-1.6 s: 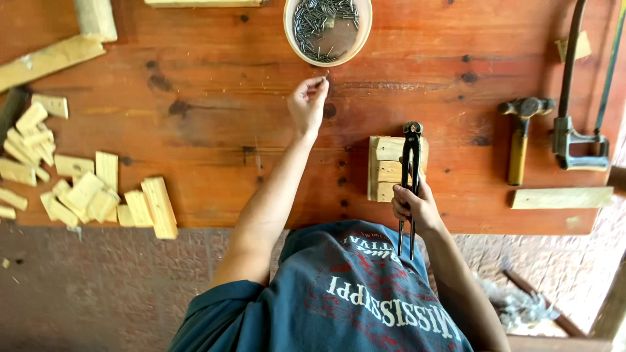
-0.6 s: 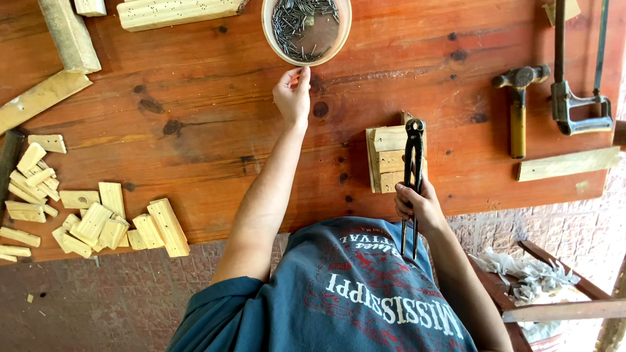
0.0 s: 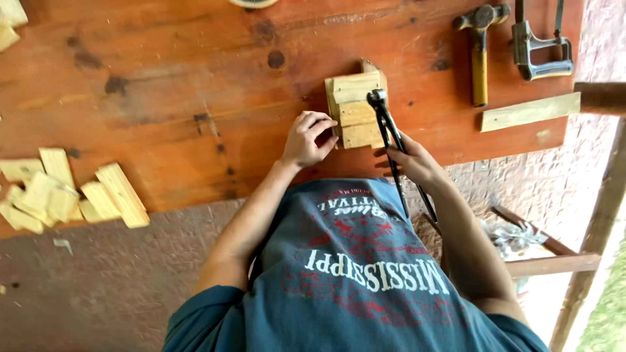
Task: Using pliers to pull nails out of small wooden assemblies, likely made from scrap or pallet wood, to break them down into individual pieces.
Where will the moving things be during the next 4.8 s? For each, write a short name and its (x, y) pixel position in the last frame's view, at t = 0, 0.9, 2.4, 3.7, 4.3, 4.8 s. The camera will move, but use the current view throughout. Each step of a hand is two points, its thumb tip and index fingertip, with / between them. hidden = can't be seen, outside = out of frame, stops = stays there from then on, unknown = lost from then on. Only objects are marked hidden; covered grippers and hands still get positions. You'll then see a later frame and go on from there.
black long-handled pincer pliers: (392, 141) (404, 176) (395, 170) (407, 168) (388, 167) (381, 158)
small metal nail: hidden hidden hidden hidden (340, 137) (323, 120)
left hand: (337, 133)/(337, 123) (352, 148)/(351, 130) (349, 145)/(349, 130) (353, 150)/(354, 129) (342, 139)/(344, 139) (319, 118)/(322, 120)
right hand: (391, 149)/(389, 133) (390, 176)/(379, 158) (375, 165)/(382, 167) (405, 175)/(406, 179) (385, 175)/(383, 180) (378, 162)/(372, 164)

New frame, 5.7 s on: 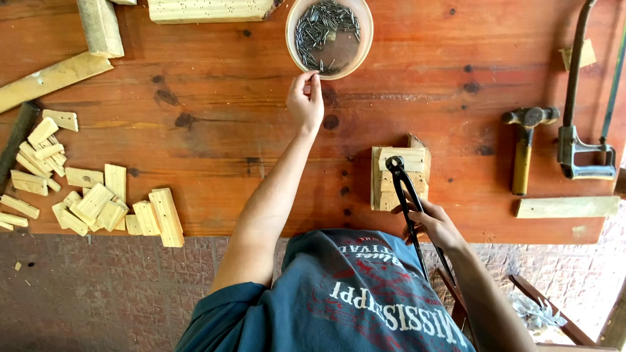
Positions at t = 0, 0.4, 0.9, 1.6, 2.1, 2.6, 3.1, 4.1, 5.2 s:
black long-handled pincer pliers: (411, 205) (407, 202) (410, 210) (413, 234) (429, 227) (460, 220) (476, 181) (483, 152) (472, 151)
left hand: (316, 76)/(317, 73) (319, 75)/(319, 71) (320, 78)/(321, 73) (328, 104)/(324, 74) (374, 189)/(376, 183) (399, 215)/(398, 206) (405, 220)/(400, 204) (401, 217)/(399, 200) (390, 219)/(385, 210)
right hand: (410, 214)/(401, 192) (406, 210)/(397, 188) (410, 219)/(401, 196) (412, 241)/(403, 218) (428, 236)/(423, 213) (455, 224)/(447, 214) (483, 179)/(471, 166) (475, 158)/(495, 150) (421, 208)/(420, 198)

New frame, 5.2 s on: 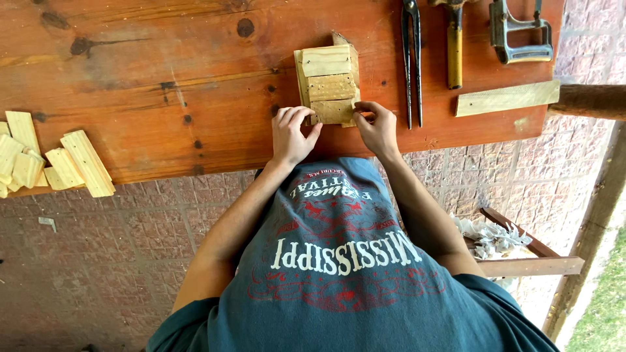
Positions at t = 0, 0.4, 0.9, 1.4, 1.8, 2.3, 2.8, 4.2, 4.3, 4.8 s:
black long-handled pincer pliers: (412, 54) (412, 54) (412, 54) (412, 54) (412, 54) (412, 54) (412, 54) (408, 88) (406, 101) (390, 139)
small wooden slat with nail holes: (333, 111) (314, 107) (233, 109) (127, 160) (78, 171) (86, 172) stops
left hand: (322, 128)/(315, 118) (298, 116)/(290, 103) (220, 126)/(210, 119) (135, 180)/(125, 181) (92, 195)/(91, 191) (109, 177)/(102, 173) (201, 122)/(199, 116) (332, 76)/(340, 64) (338, 71)/(341, 58) (339, 72)/(341, 53)
right hand: (357, 116)/(356, 106) (337, 105)/(337, 98) (250, 104)/(248, 93) (127, 148)/(117, 143) (67, 166)/(63, 162) (147, 150)/(147, 141) (282, 113)/(283, 105) (404, 94)/(409, 90) (404, 107)/(399, 100) (381, 143)/(375, 146)

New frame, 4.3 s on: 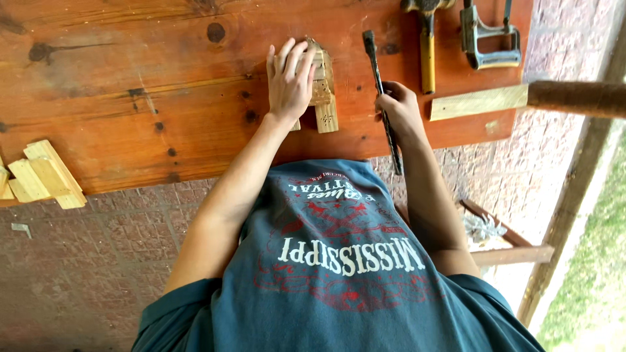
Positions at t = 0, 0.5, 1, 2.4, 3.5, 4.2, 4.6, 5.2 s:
black long-handled pincer pliers: (381, 96) (364, 135) (365, 131) (383, 111) (377, 134) (363, 139) (365, 130) (354, 111)
small metal nail: hidden hidden hidden hidden hidden (316, 92) (299, 82) (286, 66)
left hand: (311, 65)/(314, 51) (313, 65)/(314, 45) (304, 67)/(312, 45) (305, 66)/(312, 45) (313, 74)/(317, 62) (313, 89)/(316, 91) (299, 85)/(302, 88) (286, 70)/(290, 73)
right hand: (380, 102)/(375, 94) (356, 139)/(350, 142) (358, 130)/(353, 130) (369, 113)/(364, 118) (373, 140)/(362, 138) (359, 144)/(347, 122) (361, 135)/(353, 115) (351, 115)/(344, 93)

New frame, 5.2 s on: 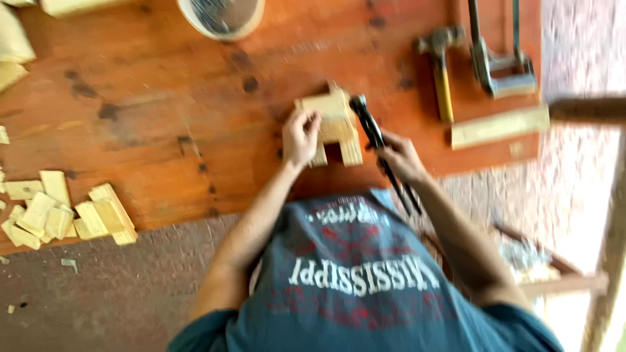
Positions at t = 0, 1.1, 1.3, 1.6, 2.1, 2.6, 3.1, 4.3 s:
black long-handled pincer pliers: (379, 147) (398, 106) (393, 110) (379, 118) (367, 122) (354, 124) (359, 168) (362, 157)
small metal nail: (316, 112) (326, 107) (315, 100) (269, 71) (223, 29) hidden hidden hidden
left hand: (317, 115)/(320, 118) (323, 109)/(326, 109) (312, 105)/(315, 105) (269, 77)/(273, 78) (225, 36)/(226, 36) (243, 61)/(242, 53) (318, 143)/(313, 125) (321, 141)/(314, 125)
right hand: (377, 151)/(369, 131) (388, 112)/(399, 89) (385, 114)/(393, 92) (375, 118)/(370, 108) (361, 121)/(358, 110) (348, 125)/(343, 123) (360, 165)/(353, 151) (342, 149)/(347, 157)

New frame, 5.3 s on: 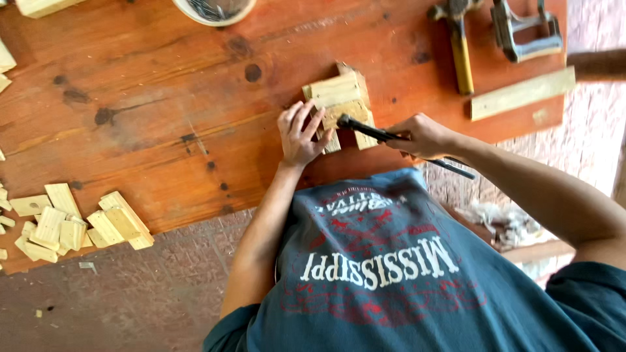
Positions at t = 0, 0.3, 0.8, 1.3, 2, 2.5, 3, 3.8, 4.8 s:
black long-handled pincer pliers: (398, 141) (391, 154) (387, 149) (378, 130) (361, 125) (370, 124) (392, 126) (398, 133) (400, 134)
small metal nail: hidden (338, 124) (309, 101) (232, 62) (226, 22) hidden hidden hidden hidden
left hand: (336, 127)/(327, 105) (343, 128)/(345, 118) (311, 108)/(313, 103) (241, 62)/(245, 68) (231, 22)/(238, 30) (230, 35)/(243, 47) (302, 94)/(305, 97) (333, 80)/(333, 73) (344, 78)/(340, 60)
right hand: (391, 141)/(385, 139) (390, 157)/(386, 161) (382, 146)/(371, 136) (376, 126)/(365, 112) (356, 120)/(347, 107) (369, 118)/(359, 103) (395, 123)/(386, 111) (397, 136)/(392, 109) (389, 126)/(381, 109)

